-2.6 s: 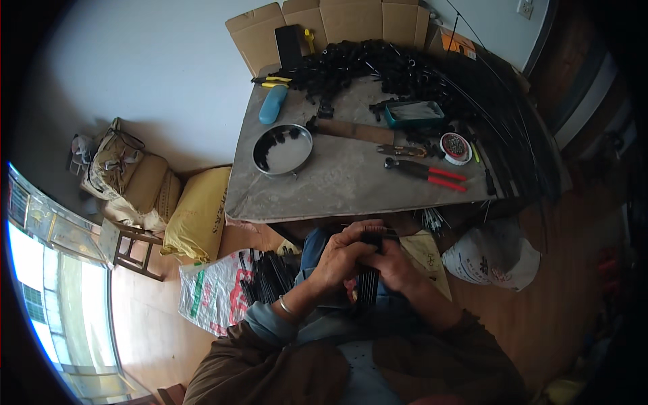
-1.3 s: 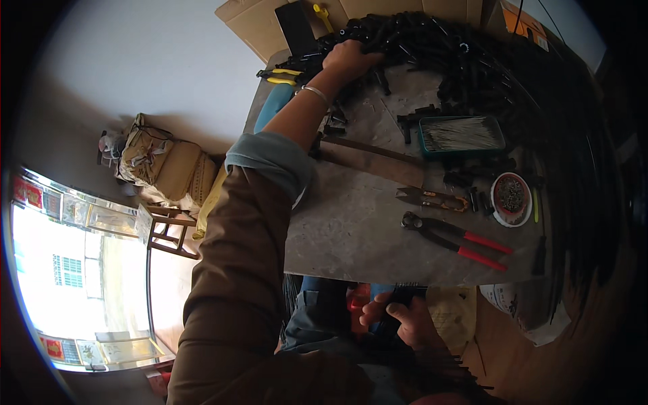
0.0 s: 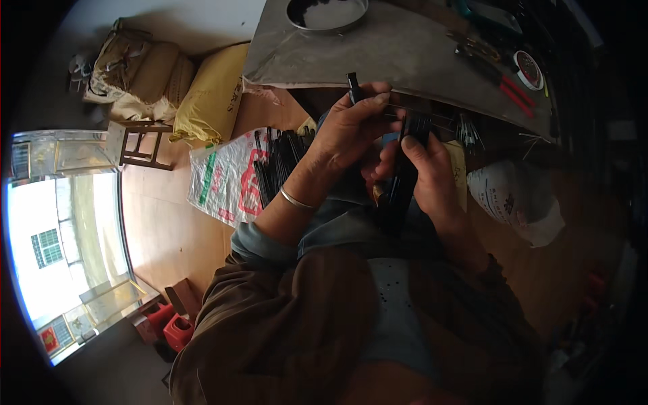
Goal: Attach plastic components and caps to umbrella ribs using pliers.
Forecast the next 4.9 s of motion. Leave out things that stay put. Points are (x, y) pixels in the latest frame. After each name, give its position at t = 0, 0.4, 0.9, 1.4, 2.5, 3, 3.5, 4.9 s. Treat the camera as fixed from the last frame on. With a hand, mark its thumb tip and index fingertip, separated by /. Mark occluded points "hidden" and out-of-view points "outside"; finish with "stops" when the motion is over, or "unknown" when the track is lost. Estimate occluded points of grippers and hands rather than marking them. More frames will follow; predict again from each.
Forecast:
bundle of black umbrella ribs: (405, 172) (394, 175) (400, 173) (400, 172) (397, 175) (397, 181) (400, 180) (401, 184)
black plastic umbrella runner: (355, 89) (349, 88) (355, 85) (357, 82) (352, 78) (366, 74) (349, 78) (355, 115)
left hand: (377, 96)/(384, 88) (375, 93)/(382, 86) (382, 90)/(390, 83) (380, 88)/(389, 85) (383, 91)/(390, 89) (395, 91)/(393, 95) (385, 84)/(390, 99) (392, 126)/(398, 118)
right hand: (410, 135)/(394, 132) (397, 142)/(385, 140) (403, 141)/(392, 140) (403, 139)/(392, 139) (395, 144)/(387, 138) (395, 143)/(387, 135) (400, 140)/(392, 143) (396, 149)/(387, 159)

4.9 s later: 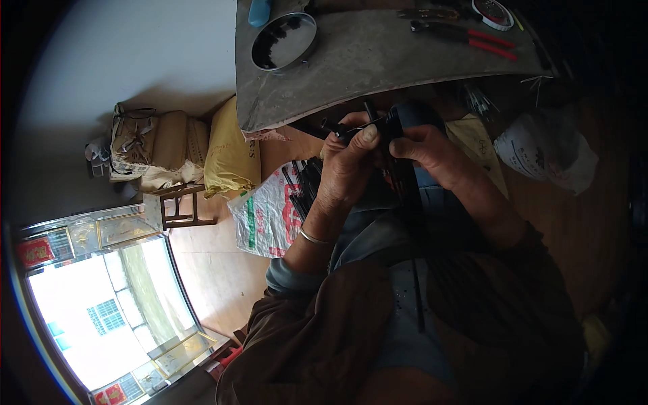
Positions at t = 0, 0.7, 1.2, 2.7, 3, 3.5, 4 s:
black plastic umbrella runner: (336, 129) (337, 137) (326, 127) (366, 84) (368, 81) (370, 84) (366, 89)
left hand: (371, 126)/(378, 116) (366, 125)/(370, 115) (348, 108)/(355, 101) (363, 86)/(372, 65) (368, 84)/(374, 66) (374, 89)/(375, 74) (356, 85)/(374, 81)
right hand: (389, 145)/(388, 157) (382, 141)/(379, 122) (380, 139)/(376, 121) (381, 134)/(380, 131) stops

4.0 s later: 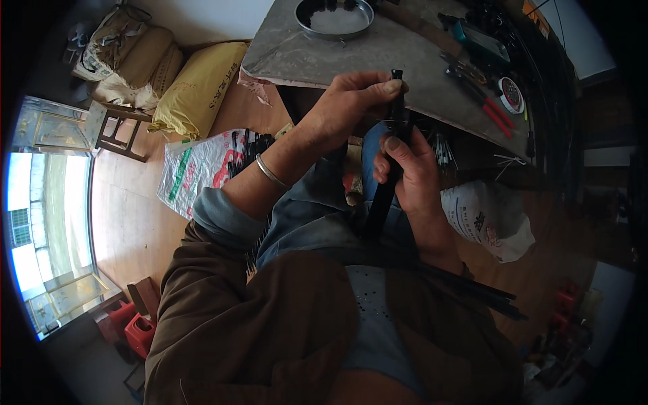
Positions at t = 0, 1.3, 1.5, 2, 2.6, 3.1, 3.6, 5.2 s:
bundle of black umbrella ribs: (387, 184) (392, 184) (394, 188) (389, 189) (389, 189) (387, 192) (390, 190) (395, 136)
black plastic umbrella runner: (397, 94) (397, 99) (405, 104) (396, 98) (396, 99) (394, 102) (401, 101) (433, 89)
left hand: (395, 86)/(405, 92) (397, 135)/(401, 118) (400, 141)/(406, 122) (391, 131)/(401, 115) (391, 132)/(401, 115) (385, 135)/(400, 118) (386, 135)/(397, 120) (430, 161)/(423, 125)
right hand: (393, 138)/(389, 133) (385, 152)/(380, 146) (399, 151)/(383, 150) (391, 144)/(381, 148) (384, 145)/(384, 157) (390, 148)/(379, 155) (395, 148)/(385, 154) (411, 133)/(405, 124)

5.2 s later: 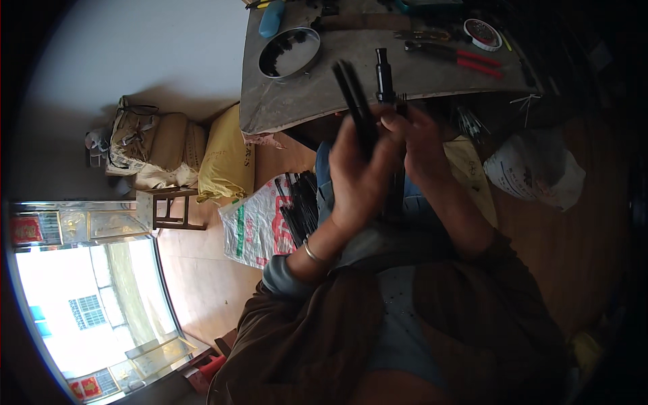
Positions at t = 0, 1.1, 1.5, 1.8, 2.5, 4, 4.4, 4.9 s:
bundle of black umbrella ribs: (369, 137) (372, 155) (370, 157) (363, 160) (364, 160) (361, 162) stops
black plastic umbrella runner: (384, 77) (368, 81) (369, 85) (352, 88) (354, 87) (351, 90) stops
left hand: (405, 145)/(387, 115) (374, 112)/(368, 99) (372, 118)/(364, 101) (364, 113)/(360, 105) (359, 110)/(362, 103) (348, 111)/(362, 103) (349, 108)/(367, 107) (342, 111)/(371, 114)
right hand: (384, 126)/(377, 121) (375, 127)/(378, 127) (372, 123)/(377, 135) (362, 132)/(373, 142) (366, 128)/(375, 138) (359, 129)/(369, 138) (361, 133)/(370, 136) (358, 134)/(353, 110)

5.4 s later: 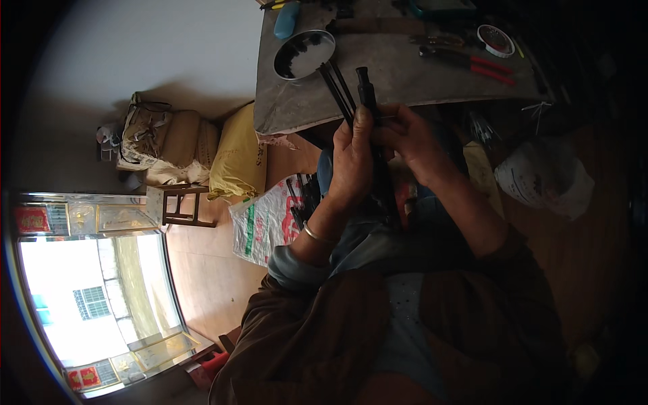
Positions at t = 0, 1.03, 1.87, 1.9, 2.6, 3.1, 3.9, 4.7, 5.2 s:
red-handled pliers: (468, 62) (468, 62) (468, 62) (468, 62) (447, 45) (430, 129) (435, 148) (435, 159) (437, 163)
left hand: (363, 110)/(391, 116) (359, 110)/(381, 112) (358, 110)/(379, 112) (359, 109)/(382, 112) (363, 105)/(387, 119) (358, 103)/(379, 116) (361, 112)/(383, 124) (360, 116)/(388, 131) (353, 115)/(385, 132)
right hand: (370, 134)/(372, 114) (395, 114)/(394, 111) (401, 108)/(393, 116) (399, 112)/(392, 120) (465, 60)/(474, 58) (445, 133)/(444, 117) (454, 168)/(448, 156) (457, 185)/(448, 171) (455, 195)/(445, 185)

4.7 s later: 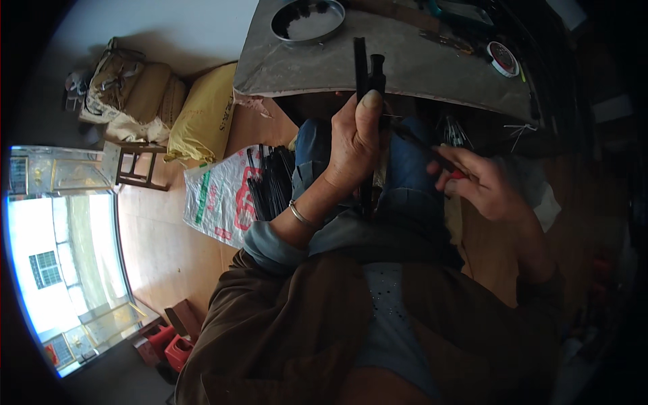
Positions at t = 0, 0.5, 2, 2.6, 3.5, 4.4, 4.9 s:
black plastic umbrella runner: (378, 79) (374, 77) (375, 74) (381, 84) (352, 73) (361, 76) (373, 84)
red-handled pliers: (430, 154) (428, 159) (423, 97) (415, 80) (435, 137) (421, 141) (435, 157)
left hand: (369, 92)/(387, 115) (362, 89)/(384, 115) (362, 86)/(392, 109) (366, 98)/(394, 118) (364, 79)/(371, 104) (367, 85)/(384, 106) (372, 97)/(387, 113)
right hand: (446, 184)/(437, 168) (442, 194)/(431, 182) (407, 146)/(420, 135) (383, 126)/(390, 108) (449, 149)/(455, 128) (432, 175)/(424, 152) (449, 177)/(445, 171)

